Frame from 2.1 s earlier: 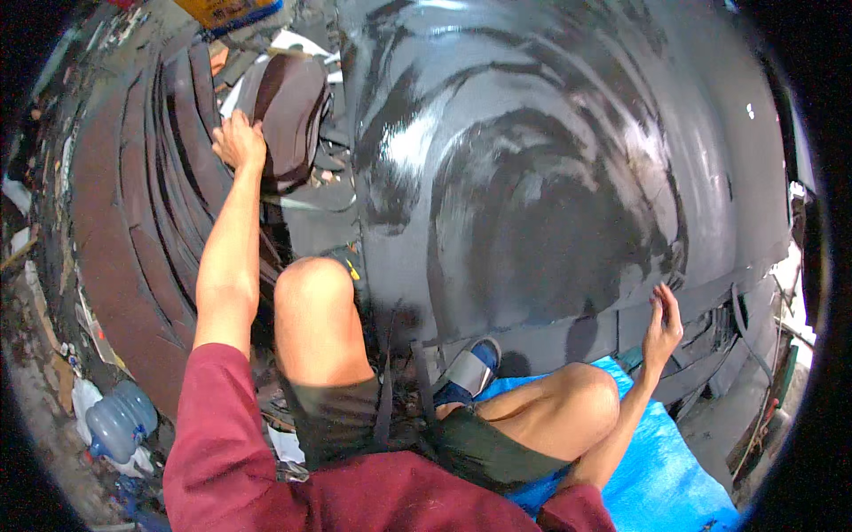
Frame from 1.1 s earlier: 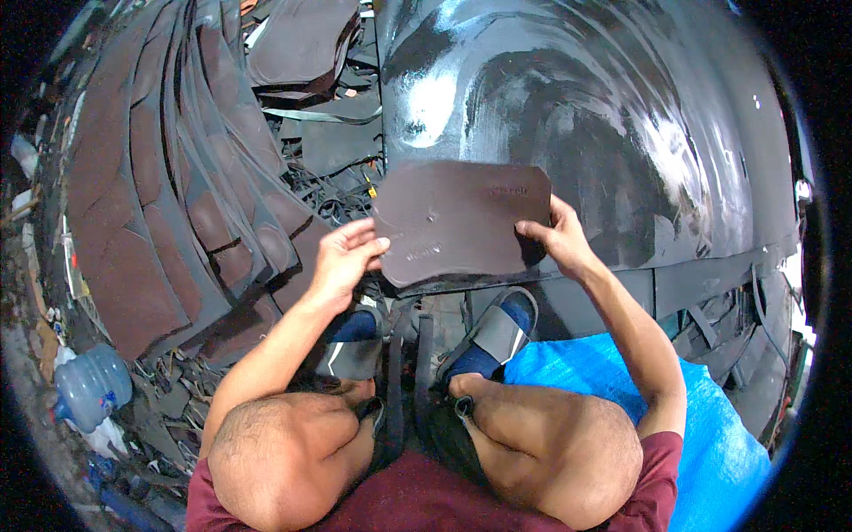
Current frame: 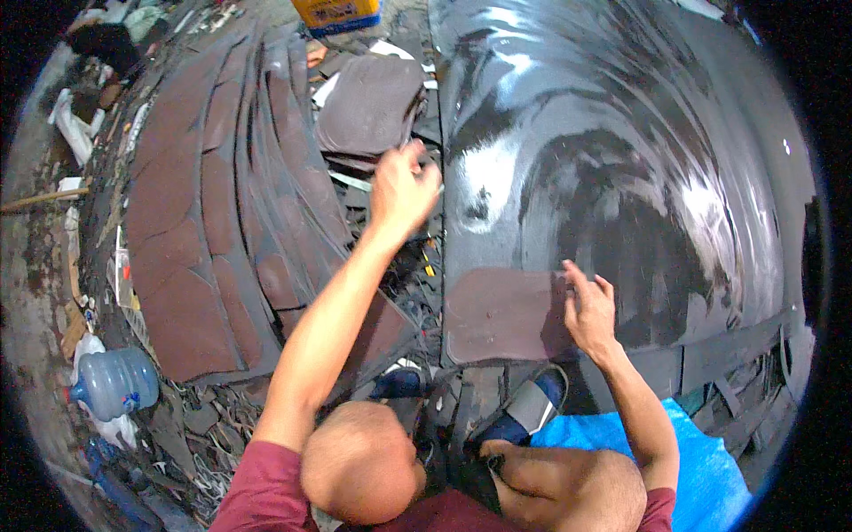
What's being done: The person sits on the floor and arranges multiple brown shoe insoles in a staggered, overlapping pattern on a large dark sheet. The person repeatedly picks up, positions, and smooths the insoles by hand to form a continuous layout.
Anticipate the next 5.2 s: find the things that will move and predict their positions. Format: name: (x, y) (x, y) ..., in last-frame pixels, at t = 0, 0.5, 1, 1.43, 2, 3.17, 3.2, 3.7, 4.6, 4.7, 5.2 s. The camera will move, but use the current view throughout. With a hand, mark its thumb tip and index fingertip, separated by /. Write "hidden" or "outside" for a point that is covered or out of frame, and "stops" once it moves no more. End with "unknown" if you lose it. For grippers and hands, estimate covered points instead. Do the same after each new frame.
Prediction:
brown insole sheet: (370, 104) (363, 108) (397, 92) (460, 77) (543, 95) (510, 227) (510, 223) (512, 222) (494, 205) stops
brown insole sheet: hidden hidden hidden hidden hidden (370, 131) (370, 131) (370, 131) (379, 133) (385, 117) (350, 120)
left hand: (430, 168)/(420, 153) (327, 129)/(304, 124) (414, 133)/(414, 128) (442, 148)/(433, 112) (291, 117)/(300, 99) (443, 238)/(427, 226) (441, 237)/(426, 225) (485, 259)/(470, 226) (363, 125)/(344, 112) (363, 107)/(351, 93) (324, 128)/(302, 112)
right hand: (572, 301)/(569, 264) (560, 263)/(564, 236) (581, 217)/(590, 189) (450, 109)/(456, 108) (564, 107)/(562, 88) (550, 234)/(554, 218) (549, 233)/(554, 216) (548, 233)/(561, 219) (615, 212)/(610, 162) (655, 228)/(652, 187) (573, 154)/(565, 132)

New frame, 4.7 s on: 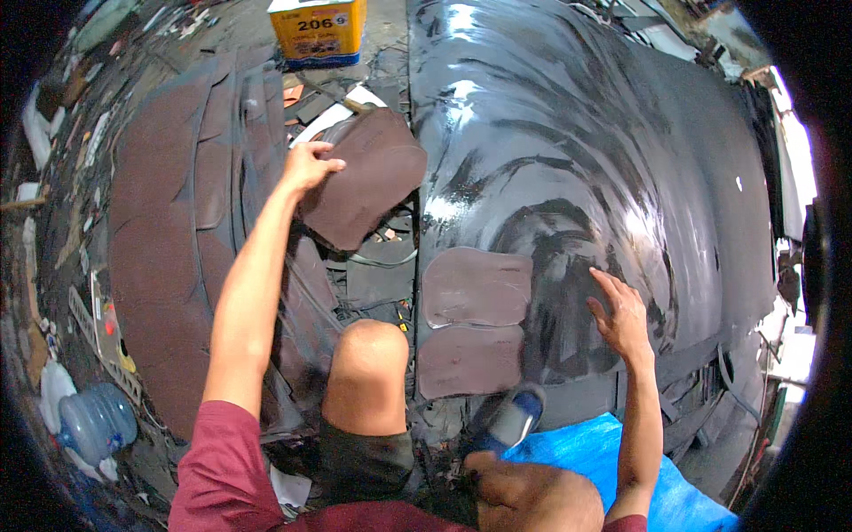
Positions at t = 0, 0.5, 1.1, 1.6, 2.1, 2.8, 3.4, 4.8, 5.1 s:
brown insole sheet: (362, 177) (327, 172) (339, 162) (429, 214) (466, 217) (472, 214) (465, 218) stops
brown insole sheet: hidden hidden hidden (321, 169) (317, 172) (317, 172) (317, 182) (469, 139) (459, 150)
left hand: (343, 167)/(329, 147) (300, 180)/(279, 161) (312, 181)/(313, 193) (314, 165)/(295, 157) (418, 243)/(405, 236) (460, 250)/(443, 218) (318, 225)/(288, 244) (417, 155)/(409, 151) (408, 159)/(401, 154)
right hand: (593, 302)/(595, 270) (532, 232)/(527, 211) (384, 177)/(373, 156) (502, 195)/(500, 189) (508, 233)/(513, 228) (507, 240)/(531, 211) (514, 257)/(501, 214) (513, 145)/(518, 136) (500, 157)/(506, 148)

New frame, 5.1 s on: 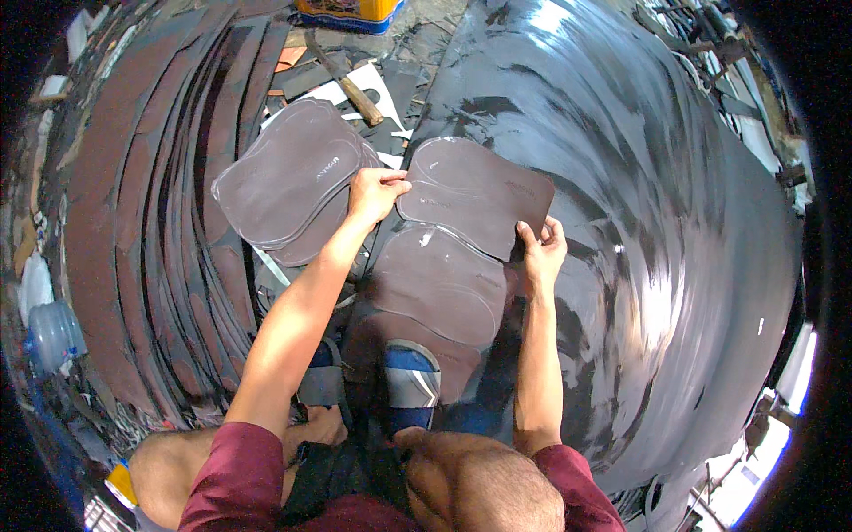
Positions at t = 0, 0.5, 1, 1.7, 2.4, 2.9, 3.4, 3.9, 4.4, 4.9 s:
brown insole sheet: (288, 172) (288, 172) (288, 172) (288, 172) (288, 173) (342, 153) (517, 82) (493, 128) (488, 119) (488, 119)
left hand: (408, 184)/(404, 173) (463, 232)/(454, 196) (455, 230)/(458, 207) (462, 233)/(456, 206) (268, 221)/(236, 227) (347, 192)/(348, 180) (437, 83)/(442, 84) (437, 128)/(427, 118) (478, 155)/(467, 118) (351, 108)/(343, 92)
right hand: (521, 224)/(535, 215) (498, 231)/(536, 188) (522, 209)/(546, 162) (524, 229)/(552, 193) (463, 228)/(475, 192) (363, 194)/(327, 168) (583, 140)/(603, 122) (540, 157)/(546, 139) (526, 140)/(556, 112) (503, 175)/(531, 157)

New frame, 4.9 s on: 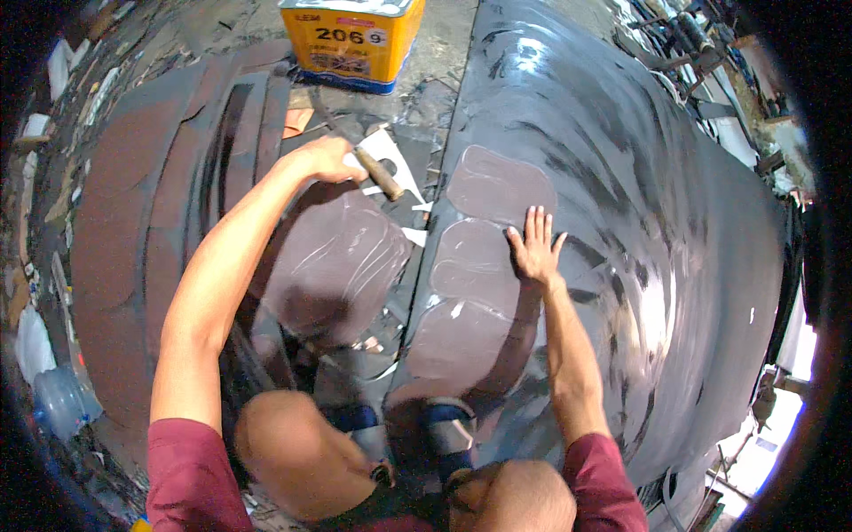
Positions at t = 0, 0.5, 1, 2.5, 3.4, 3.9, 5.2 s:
brown insole sheet: (326, 259) (326, 259) (337, 251) (506, 137) (498, 133) stops
brown insole sheet: hidden hidden hidden (337, 208) (337, 208) (330, 228) (611, 147)
left hand: (365, 181)/(351, 160) (316, 210)/(321, 188) (312, 274)/(307, 269) (453, 141)/(444, 138) (456, 104)/(439, 91) (295, 294)/(282, 307) (467, 157)/(470, 146)
right hand: (510, 232)/(533, 209) (479, 186)/(476, 159) (338, 223)/(333, 214) (541, 155)/(549, 137) (531, 160)/(533, 142) (493, 155)/(487, 130) (625, 172)/(628, 161)

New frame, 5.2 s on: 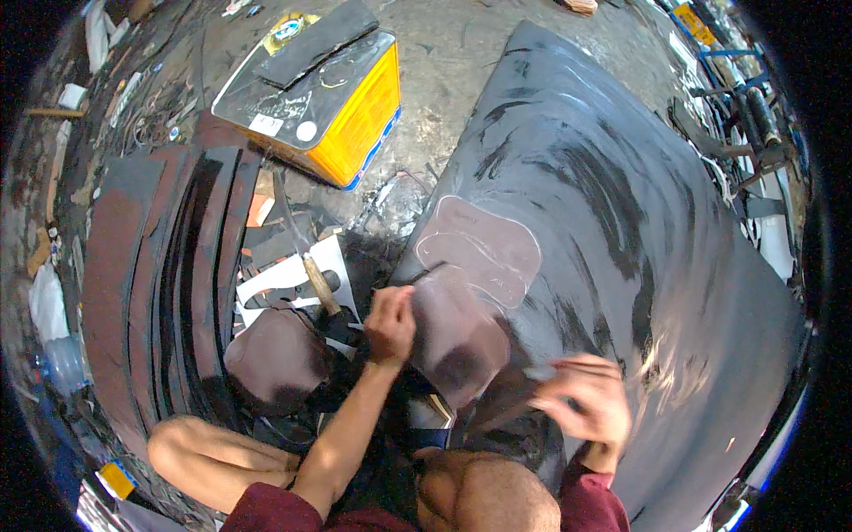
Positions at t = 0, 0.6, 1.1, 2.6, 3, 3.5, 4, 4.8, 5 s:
brown insole sheet: (513, 396) (523, 174) (519, 179) (508, 182) stops
brown insole sheet: (453, 332) (453, 304) (453, 304) (453, 304) (450, 309) (517, 299) (621, 280) (533, 126) (540, 121)
brown insole sheet: hidden hidden hidden hidden hidden hidden (508, 258) (475, 271) (475, 271)
left hand: (406, 295)/(408, 287) (463, 167)/(460, 150) (454, 171)/(453, 158) (458, 206)/(487, 149) (421, 273)/(411, 253) (526, 286)/(517, 228) (460, 256)/(461, 234) (468, 132)/(463, 124) (466, 129)/(462, 122)
right hand: (542, 403)/(554, 392) (569, 199)/(582, 197) (561, 205)/(575, 201) (529, 221)/(538, 195) (474, 244)/(461, 209) (552, 306)/(548, 297) (709, 304)/(706, 278) (564, 170)/(572, 162) (569, 171)/(578, 163)

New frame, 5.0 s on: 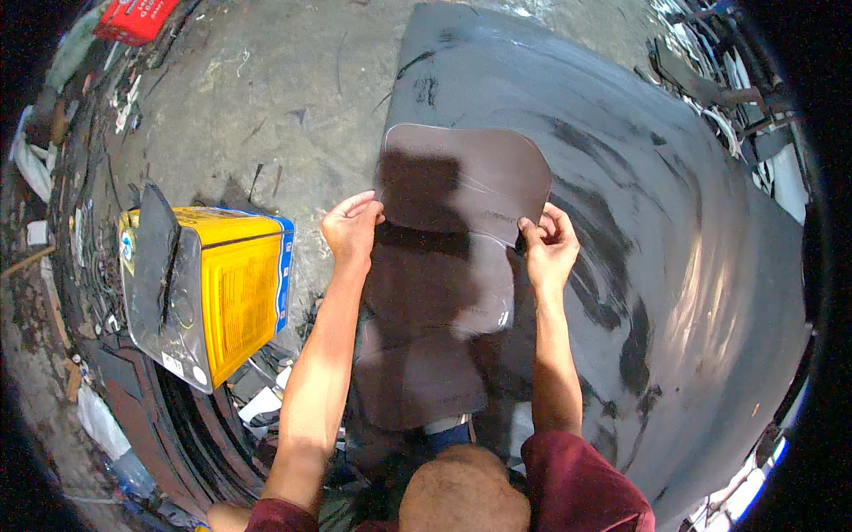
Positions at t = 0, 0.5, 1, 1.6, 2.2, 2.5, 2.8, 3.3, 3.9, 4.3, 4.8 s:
brown insole sheet: (421, 380) (421, 380) (423, 370) (430, 393) (479, 327) (598, 262) (531, 104) (521, 55) (473, 99) (464, 95) (472, 98)
brown insole sheet: hidden hidden hidden hidden (444, 310) (421, 303) (435, 327) stops
left hand: (379, 205)/(373, 194) (383, 205)/(375, 191) (374, 401)/(352, 391) (396, 392)/(390, 356) (433, 329)/(434, 287) (355, 304)/(352, 283) (395, 226)/(387, 210) (478, 68)/outside (409, 121)/(396, 119) (432, 142)/(416, 114) (481, 167)/(469, 128)
right hand: (523, 224)/(535, 206) (519, 218)/(530, 205) (498, 239)/(481, 209) (436, 403)/(401, 391) (492, 364)/(476, 351) (688, 286)/(702, 291) (616, 122)/(622, 111) (557, 79)/(557, 38) (516, 114)/(525, 98) (521, 111)/(540, 98) (506, 138)/(523, 112)

